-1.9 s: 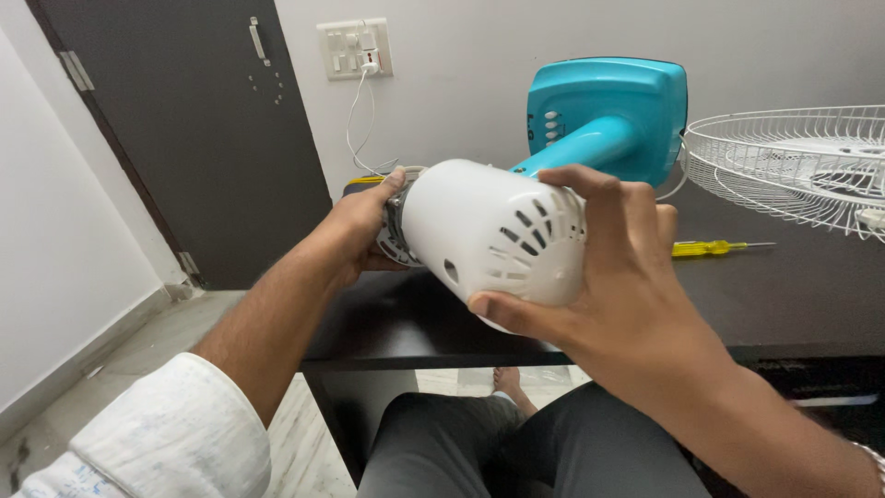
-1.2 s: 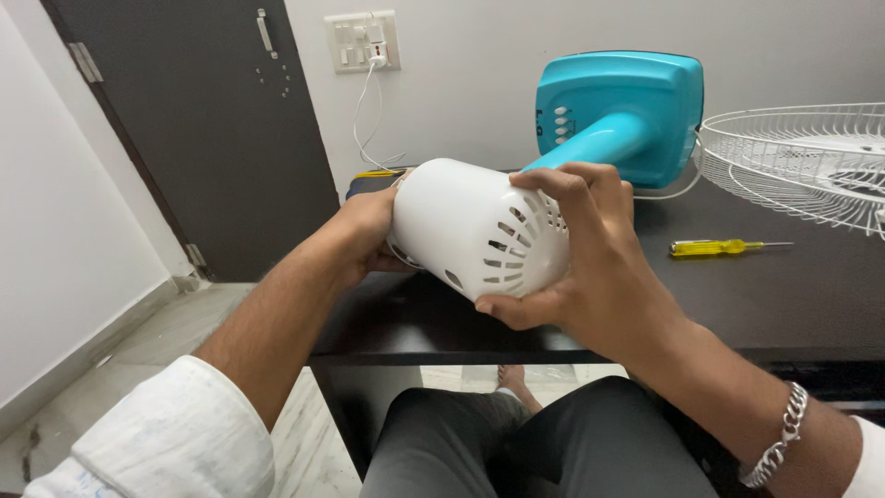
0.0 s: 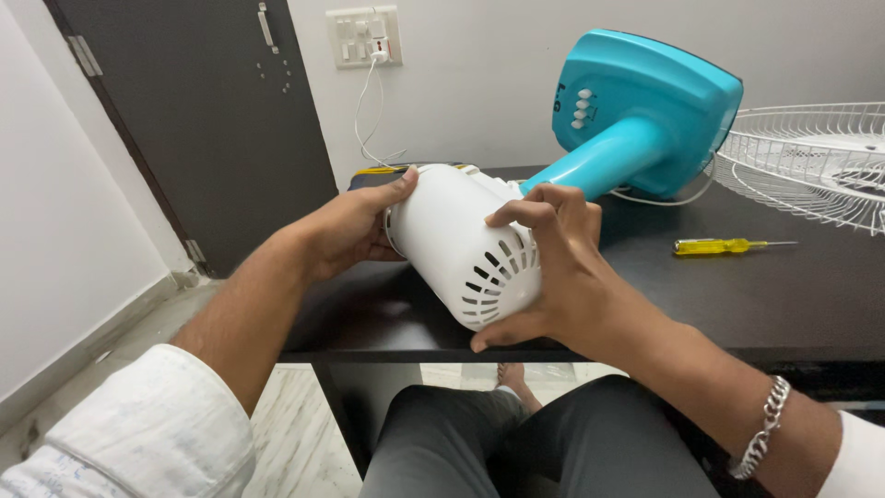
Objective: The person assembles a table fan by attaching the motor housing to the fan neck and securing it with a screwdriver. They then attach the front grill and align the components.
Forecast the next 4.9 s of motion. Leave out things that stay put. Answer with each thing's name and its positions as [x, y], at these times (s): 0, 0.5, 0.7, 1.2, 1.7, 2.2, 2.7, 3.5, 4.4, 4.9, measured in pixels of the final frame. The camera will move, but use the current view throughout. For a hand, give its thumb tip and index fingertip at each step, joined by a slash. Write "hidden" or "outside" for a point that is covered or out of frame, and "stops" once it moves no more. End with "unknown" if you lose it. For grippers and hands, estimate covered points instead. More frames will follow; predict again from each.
white vented motor housing: [465, 245] [462, 247] [465, 249] [469, 250] [482, 213] [467, 179] [451, 131] [416, 134] [392, 139] [406, 144]
turquoise table fan body: [632, 141] [634, 142] [631, 143] [633, 141] [620, 123] [619, 117] [623, 101] [599, 79] [589, 78] [599, 87]
left hand: [412, 168]/[430, 197] [423, 163]/[433, 199] [420, 172]/[434, 204] [407, 214]/[429, 217] [394, 190]/[436, 211] [376, 168]/[423, 194] [456, 219]/[387, 144] [457, 191]/[389, 155] [436, 200]/[377, 155] [442, 212]/[391, 167]
right hand: [479, 348]/[497, 217] [482, 346]/[494, 221] [480, 344]/[497, 222] [489, 354]/[478, 238] [504, 298]/[489, 176] [502, 261]/[456, 145] [480, 196]/[451, 58] [494, 199]/[482, 110] [469, 180]/[472, 99] [465, 184]/[471, 136]

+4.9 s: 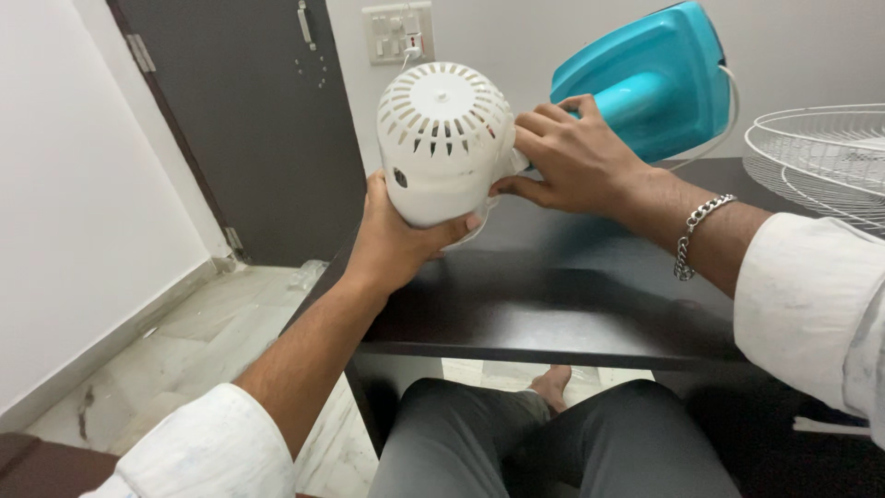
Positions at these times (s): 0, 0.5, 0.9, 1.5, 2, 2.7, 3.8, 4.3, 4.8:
white vented motor housing: [442, 149] [436, 151] [444, 150] [455, 168] [451, 199] [522, 229] [579, 224] [630, 166] [630, 182]
turquoise table fan body: [636, 100] [633, 99] [641, 97] [631, 122] [557, 138] [452, 133] [427, 131] [381, 140] [365, 154]
left hand: [475, 216]/[427, 171] [468, 216]/[406, 174] [471, 221]/[410, 170] [463, 240]/[394, 159] [449, 262]/[375, 173] [492, 289]/[466, 201] [492, 209]/[510, 155] [511, 185]/[506, 149] [579, 156]/[547, 114]
right hand: [497, 190]/[505, 144] [500, 186]/[489, 162] [512, 157]/[500, 39] [476, 252]/[463, 126] [574, 129]/[583, 135] [547, 216]/[578, 165] [612, 290]/[608, 169] [659, 201]/[673, 138] [698, 150]/[677, 151]

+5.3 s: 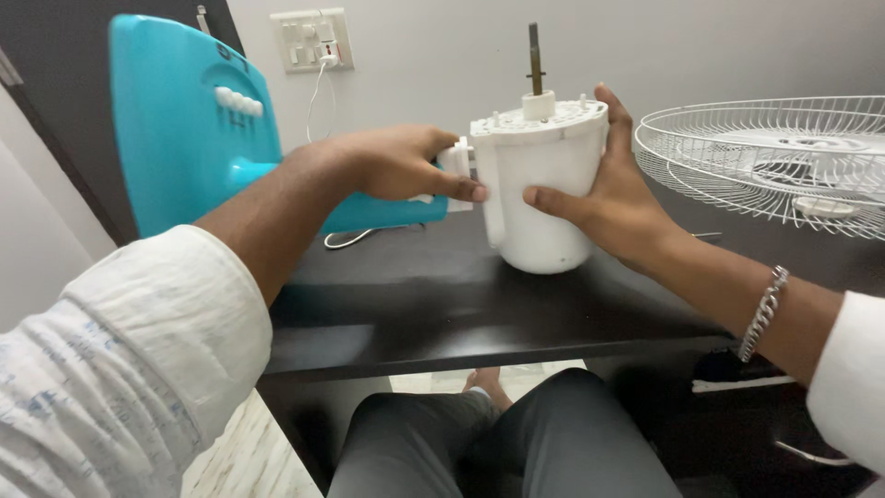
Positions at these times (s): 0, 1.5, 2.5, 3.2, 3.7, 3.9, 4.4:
white vented motor housing: [539, 190] [511, 195] [506, 198] [504, 198] [502, 197] [499, 196] [529, 193]
turquoise table fan body: [242, 172] [205, 161] [200, 159] [194, 162] [206, 178] [198, 185] [237, 173]
left hand: [485, 200]/[460, 160] [466, 195]/[437, 152] [459, 196]/[435, 153] [455, 194]/[425, 157] [453, 190]/[431, 142] [456, 175]/[420, 135] [467, 236]/[454, 134]
right hand: [529, 199]/[608, 89] [529, 158]/[567, 78] [547, 143]/[536, 101] [566, 146]/[546, 101] [527, 186]/[541, 115] [511, 223]/[535, 115] [523, 228]/[577, 120]

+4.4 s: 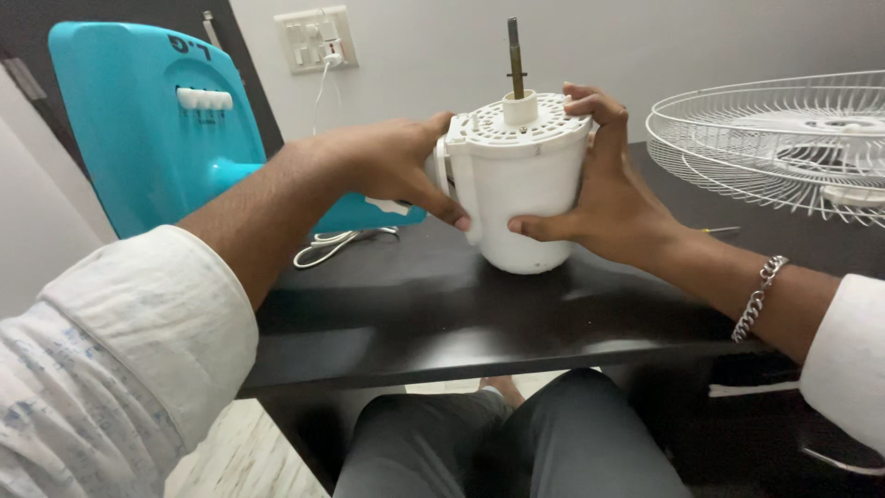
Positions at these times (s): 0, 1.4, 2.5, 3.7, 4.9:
white vented motor housing: [521, 187] [562, 191] [557, 196] [561, 188] [561, 182]
turquoise table fan body: [221, 174] [226, 151] [246, 163] [263, 205] [260, 199]
left hand: [459, 233]/[444, 128] [600, 131]/[584, 85] [633, 112]/[604, 97] [593, 155]/[602, 118] [599, 139]/[590, 111]
right hand: [517, 223]/[568, 110] [562, 233]/[625, 90] [556, 222]/[627, 98] [551, 211]/[608, 105] [558, 206]/[609, 102]

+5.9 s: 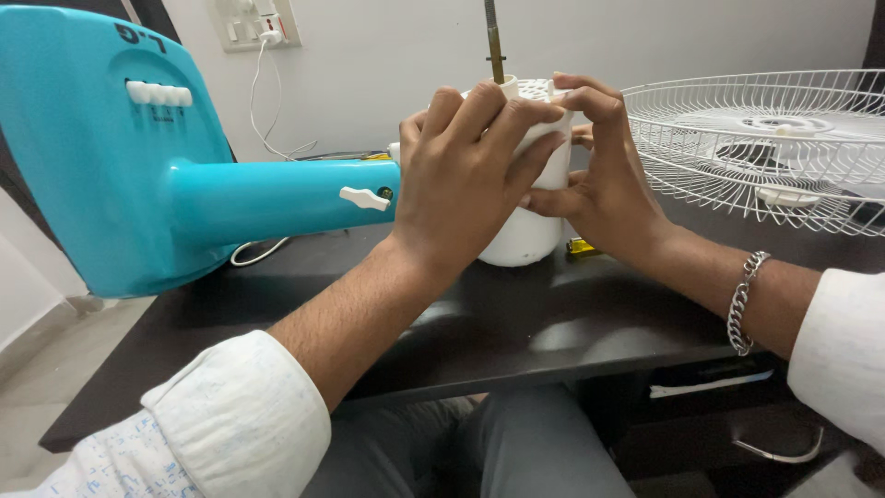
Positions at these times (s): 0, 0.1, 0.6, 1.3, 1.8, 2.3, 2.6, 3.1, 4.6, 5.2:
turquoise table fan body: [191, 201] [192, 201] [193, 202] [190, 207] [195, 209] [194, 205] [201, 205] [194, 207] [181, 163] [201, 170]
left hand: [558, 135]/[546, 113] [558, 136]/[542, 94] [559, 139]/[546, 104] [521, 167]/[487, 85] [438, 160]/[424, 120] [458, 174]/[430, 119] [467, 173]/[441, 127] [429, 125]/[418, 105] [456, 142]/[456, 134] [467, 143]/[463, 103]
right hand: [513, 200]/[561, 100] [512, 203]/[561, 98] [511, 206]/[568, 93] [515, 202]/[570, 93] [520, 202]/[566, 98] [526, 196]/[567, 95] [530, 196]/[572, 98] [532, 212]/[579, 108] [527, 211]/[594, 93] [507, 203]/[585, 71]

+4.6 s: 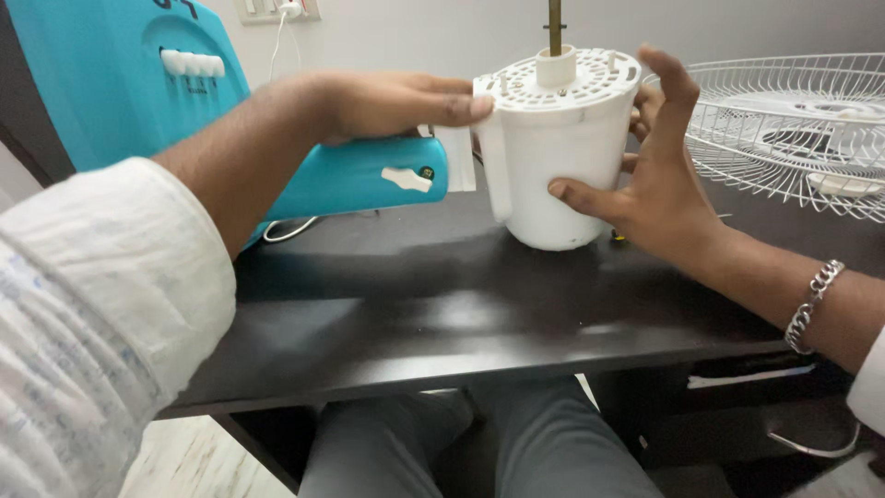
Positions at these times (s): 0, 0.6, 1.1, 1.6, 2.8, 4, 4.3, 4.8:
white vented motor housing: [556, 155] [555, 147] [554, 145] [548, 140] [574, 143] [563, 122] stops
turquoise table fan body: [201, 118] [221, 126] [198, 132] [207, 131] [250, 124] [234, 66] [237, 69] [240, 87]
left hand: [487, 108]/[483, 103] [500, 109]/[494, 68] [484, 148]/[479, 59] [451, 178]/[436, 125] [397, 213]/[417, 113] [380, 168]/[408, 94] [375, 168]/[401, 100] [380, 162]/[401, 90]
right hand: [556, 186]/[643, 57] [535, 177]/[632, 34] [534, 186]/[643, 35] [532, 188]/[595, 85] [565, 148]/[626, 81] [586, 80]/[559, 100] [582, 82]/[566, 99] [564, 114]/[617, 62]

